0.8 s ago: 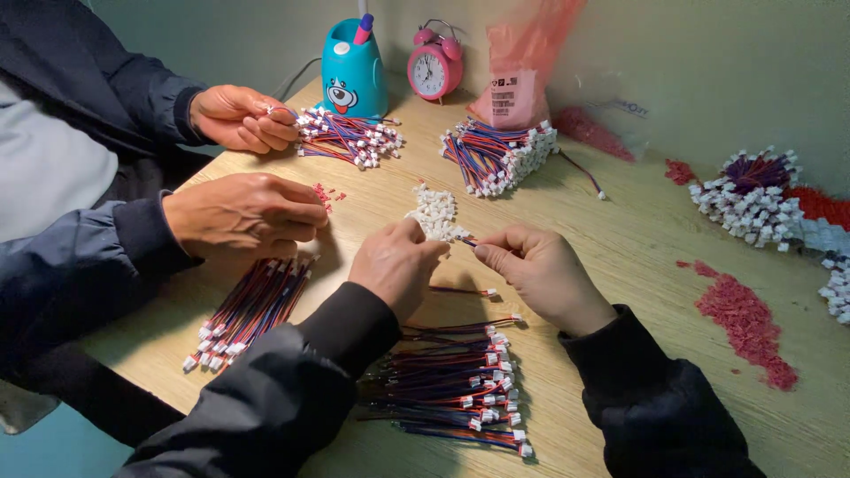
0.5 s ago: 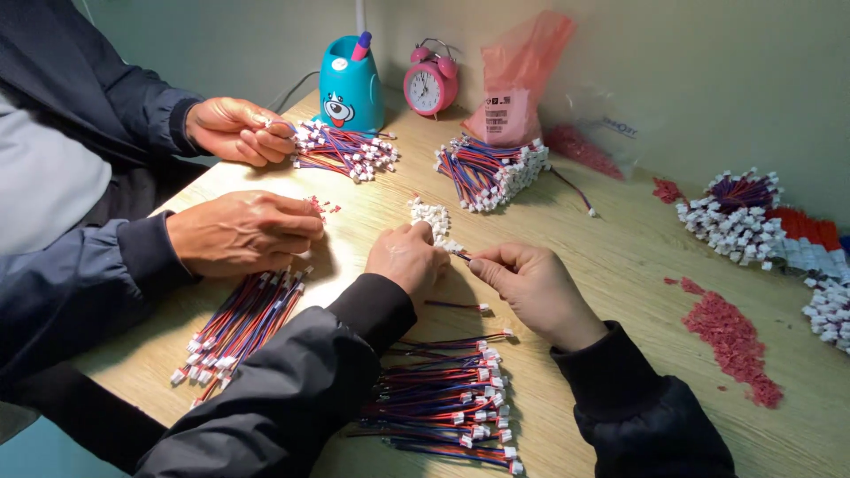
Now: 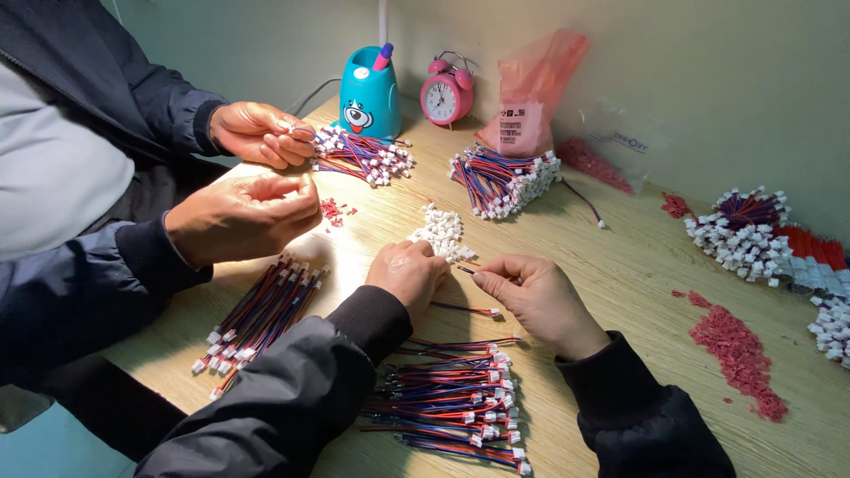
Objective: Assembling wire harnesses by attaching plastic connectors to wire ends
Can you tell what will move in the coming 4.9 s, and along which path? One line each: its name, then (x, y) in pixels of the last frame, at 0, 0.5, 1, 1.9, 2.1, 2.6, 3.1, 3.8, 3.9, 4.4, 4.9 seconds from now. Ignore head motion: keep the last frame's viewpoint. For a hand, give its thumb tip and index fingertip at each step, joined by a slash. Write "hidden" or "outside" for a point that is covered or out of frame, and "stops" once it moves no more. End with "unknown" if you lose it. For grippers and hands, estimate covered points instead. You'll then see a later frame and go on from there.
red and blue wire pair with white plug: (471, 268) (459, 274) (447, 270) (446, 270) (445, 269) (446, 267) (444, 269) (445, 271) (446, 272) (447, 274) (446, 278)
left hand: (445, 276)/(438, 274) (437, 273)/(438, 263) (437, 270)/(437, 267) (436, 269)/(438, 271) (435, 268)/(437, 269) (433, 267)/(437, 264) (425, 267)/(431, 262) (428, 274)/(427, 260) (429, 275)/(428, 261) (434, 279)/(435, 266) (439, 284)/(438, 271)
right hand: (473, 279)/(470, 278) (466, 280)/(463, 285) (450, 274)/(446, 275) (453, 271)/(450, 274) (450, 270)/(447, 275) (453, 268)/(450, 275) (449, 272)/(450, 278) (452, 274)/(453, 281) (452, 275)/(453, 282) (453, 279)/(457, 287) (444, 279)/(445, 287)

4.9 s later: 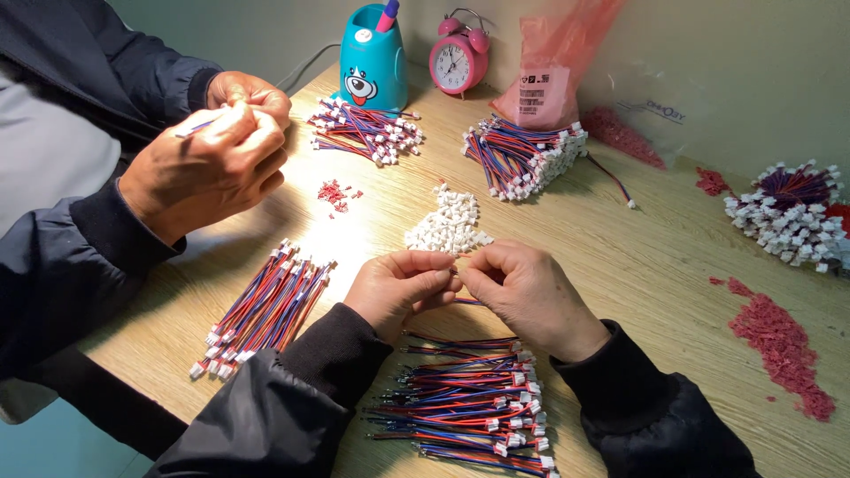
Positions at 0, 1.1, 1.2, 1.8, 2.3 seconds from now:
red and blue wire pair with white plug: (462, 272) (473, 264) (477, 269) (490, 283) (469, 246)
small white plastic connector: (454, 270) (442, 260) (447, 263) (434, 257) (422, 239)
left hand: (453, 278)/(452, 262) (438, 263)/(443, 250) (442, 265)/(445, 249) (435, 258)/(431, 240) (421, 244)/(412, 229)
right hand: (461, 274)/(462, 283) (479, 244)/(473, 243) (484, 243)/(477, 243) (493, 232)/(483, 256) (477, 247)/(470, 236)

